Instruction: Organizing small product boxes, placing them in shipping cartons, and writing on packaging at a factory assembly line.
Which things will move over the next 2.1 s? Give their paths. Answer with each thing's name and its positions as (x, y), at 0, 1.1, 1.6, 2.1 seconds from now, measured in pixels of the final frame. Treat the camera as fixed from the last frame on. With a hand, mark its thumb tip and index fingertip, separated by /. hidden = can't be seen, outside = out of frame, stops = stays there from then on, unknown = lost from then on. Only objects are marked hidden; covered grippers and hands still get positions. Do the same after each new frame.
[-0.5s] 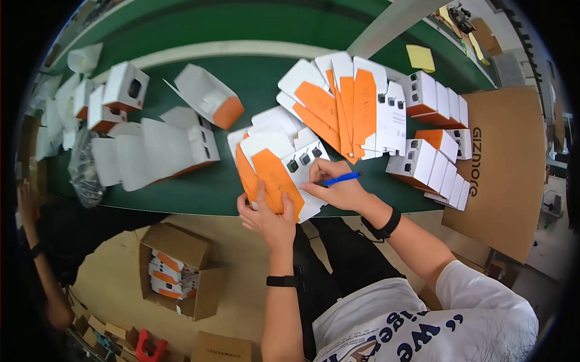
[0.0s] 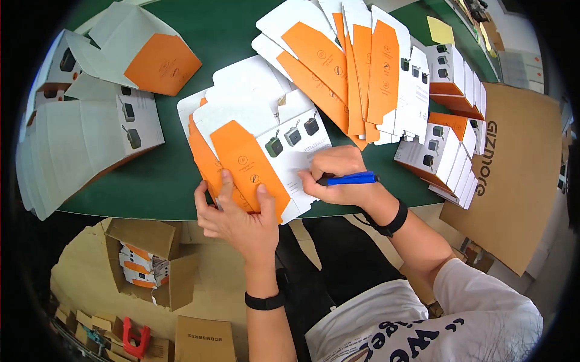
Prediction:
blue pen: (352, 179) (463, 160) (298, 211) (372, 196)
flat orange and white box: (267, 158) (418, 80) stops
stack of flat orange and white boxes: (237, 136) (244, 142) (238, 176) (236, 190)
left hand: (259, 188)/(225, 170) (249, 179)/(196, 194) (256, 224)/(245, 214) (244, 256)/(227, 233)
right hand: (303, 173)/(327, 178) (452, 122)/(466, 137) (274, 211)/(308, 180) (337, 185)/(355, 179)

